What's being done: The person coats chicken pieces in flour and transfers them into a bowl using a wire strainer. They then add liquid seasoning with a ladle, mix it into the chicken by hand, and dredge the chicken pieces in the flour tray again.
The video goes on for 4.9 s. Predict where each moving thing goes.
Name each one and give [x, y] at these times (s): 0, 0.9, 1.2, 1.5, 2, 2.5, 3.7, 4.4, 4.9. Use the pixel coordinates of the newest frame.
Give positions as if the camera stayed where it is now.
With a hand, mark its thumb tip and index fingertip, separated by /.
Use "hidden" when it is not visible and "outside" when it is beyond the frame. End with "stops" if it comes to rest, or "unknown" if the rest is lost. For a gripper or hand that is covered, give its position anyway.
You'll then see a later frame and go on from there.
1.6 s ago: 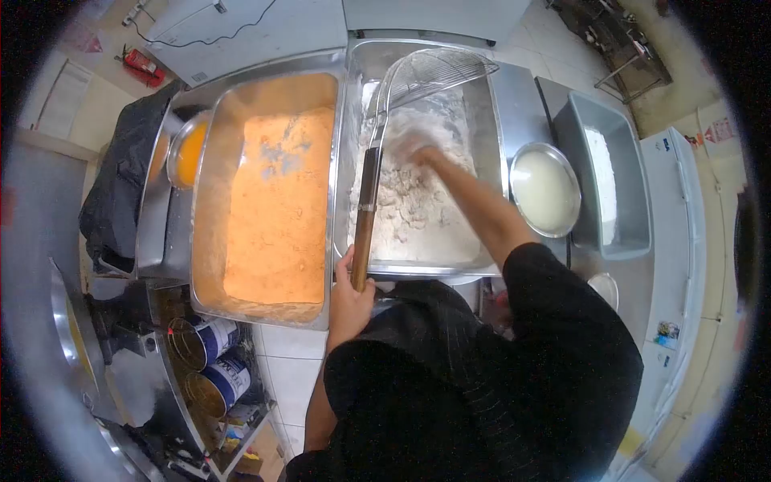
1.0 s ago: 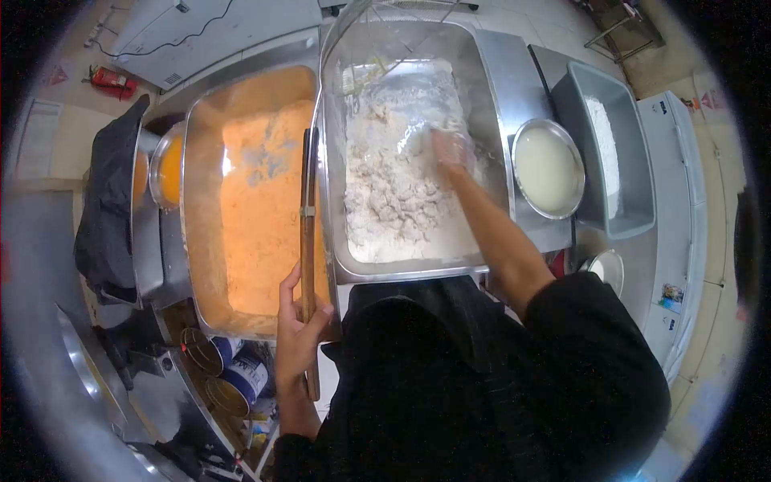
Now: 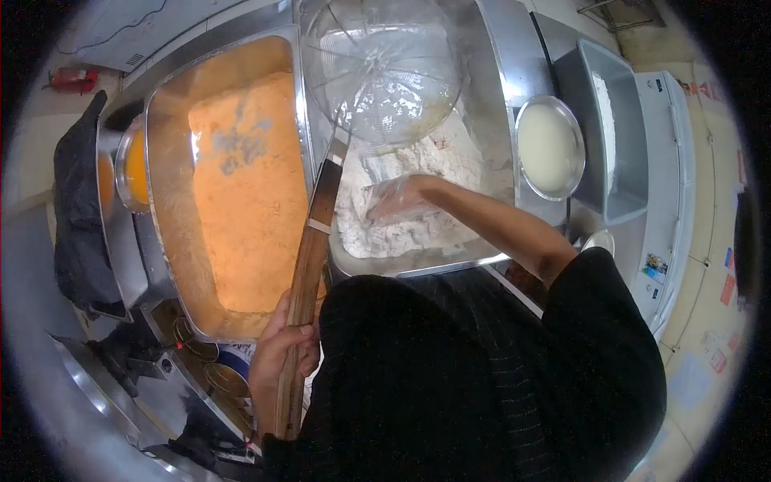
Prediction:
wire strainer with wooden handle: [334, 159] [321, 176] [322, 174] [323, 171] [320, 189] [312, 188] [313, 196] [314, 201] [293, 237]
flour-coated chicken pieces: [404, 199] [400, 193] [391, 200] [378, 199] [393, 89] [369, 130] [373, 143] [376, 134] [340, 200]
right hand: [370, 222]/[372, 203] [424, 158]/[433, 143] [362, 218]/[372, 180] [383, 233]/[380, 198] [425, 75]/[414, 85] [349, 219]/[356, 200] [402, 208]/[418, 175] [428, 150]/[408, 165] [352, 208]/[345, 178]

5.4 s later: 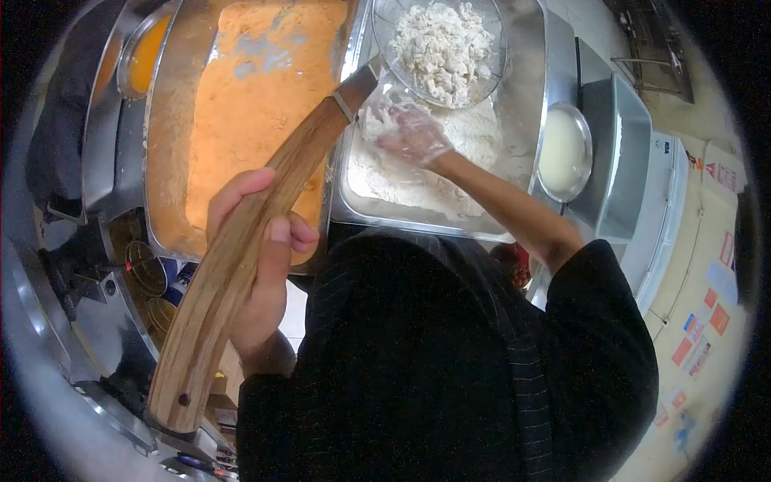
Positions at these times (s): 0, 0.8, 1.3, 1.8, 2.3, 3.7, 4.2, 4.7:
wire strainer with wooden handle: [366, 76] [380, 84] [383, 84] [388, 85] [397, 89] [407, 93] [461, 127] [430, 113]
flour-coated chicken pieces: [442, 51] [462, 63] [463, 64] [469, 67] [476, 68] [492, 74] [535, 119] [512, 103]
left hand: [281, 219]/[261, 172] [279, 221]/[262, 181] [286, 227]/[268, 186] [287, 230]/[269, 189] [302, 240]/[280, 195] [306, 233]/[288, 198] [347, 233]/[317, 206] [310, 220]/[289, 213]
right hand: [370, 147]/[379, 117] [486, 117]/[469, 119] [401, 204]/[404, 192] [452, 151]/[447, 149] [396, 173]/[401, 165] [378, 166]/[378, 147] [483, 133]/[488, 119] [399, 160]/[404, 153]

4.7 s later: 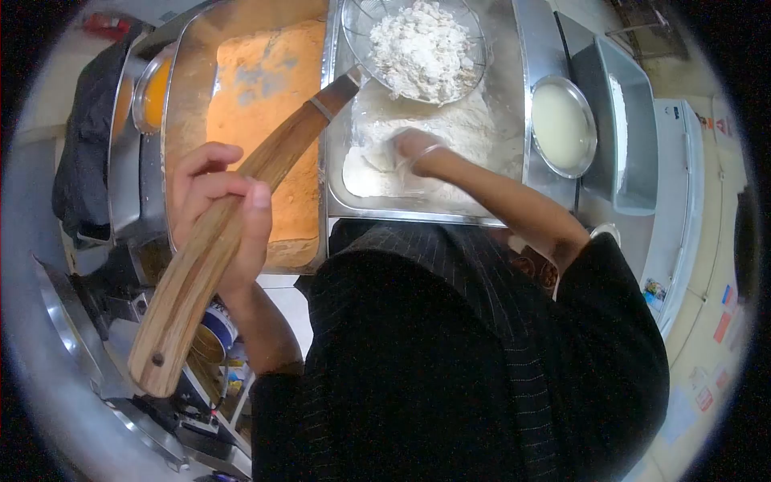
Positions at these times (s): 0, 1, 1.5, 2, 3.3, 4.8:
wire strainer with wooden handle: [349, 82] [353, 78] [359, 80] [370, 114] [358, 123] [355, 118]
flour-coated chicken pieces: [422, 52] [429, 50] [452, 56] [451, 70] [442, 59] [409, 53]
left hand: [263, 186]/[248, 182] [259, 171]/[251, 171] [265, 155]/[258, 156] [84, 317]/[162, 220] [184, 325]/[214, 295] [207, 282]/[231, 262]
right hand: [394, 157]/[398, 150] [402, 178]/[402, 171] [381, 110]/[386, 109] [441, 115]/[438, 96] [434, 36]/[430, 35] [401, 42]/[381, 59]

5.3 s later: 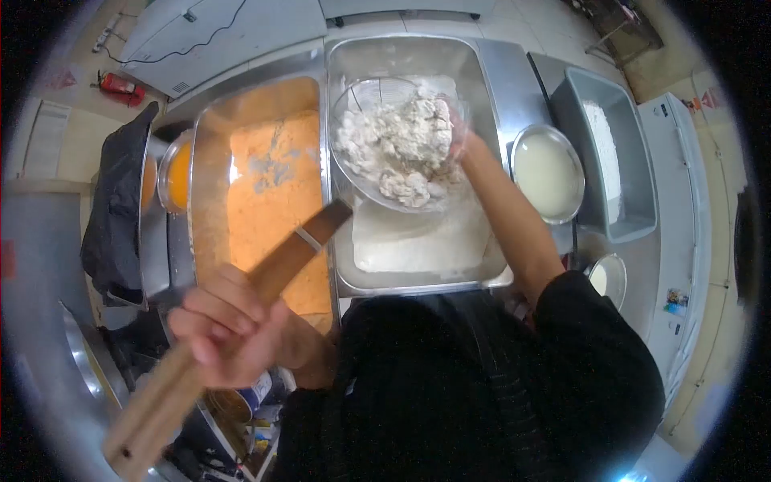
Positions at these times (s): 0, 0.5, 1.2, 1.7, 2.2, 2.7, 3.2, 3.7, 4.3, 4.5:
wire strainer with wooden handle: [341, 210] [339, 227] [359, 244] [359, 244] [346, 247] [356, 231] [348, 226] [352, 230] [337, 237] [345, 235]
flour-coated chicken pieces: [400, 145] [391, 156] [415, 163] [413, 162] [396, 168] [393, 170] [419, 156] [399, 174] [398, 165] [398, 167]
left hand: [208, 364]/[219, 352] [256, 375]/[264, 356] [296, 168]/[290, 171] [301, 156]/[294, 159] [330, 303]/[325, 287] [305, 371]/[294, 347] [230, 360]/[239, 346] [260, 338]/[260, 326] [238, 344]/[244, 333] [261, 343]/[264, 332]
right hand: [430, 92]/[401, 105] [386, 136]/[388, 129] [419, 123]/[413, 121] [446, 136]/[439, 128] [394, 146]/[397, 148] [414, 130]/[393, 142] [426, 99]/[426, 98] [387, 145]/[384, 156] [394, 147]/[400, 142] [374, 161]/[375, 162]

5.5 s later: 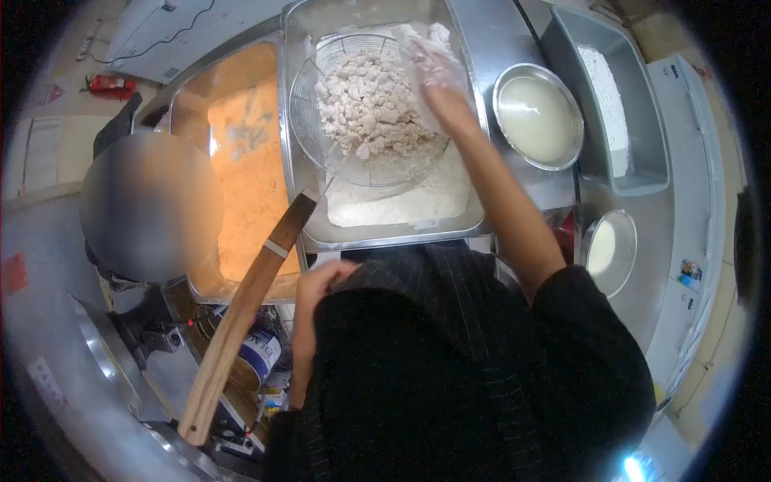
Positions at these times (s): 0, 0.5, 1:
left hand: [357, 271]/[351, 266] [367, 219]/[362, 217] [363, 431]/[359, 428]
right hand: [413, 62]/[413, 53] [398, 186]/[379, 165] [326, 378]/[312, 373]

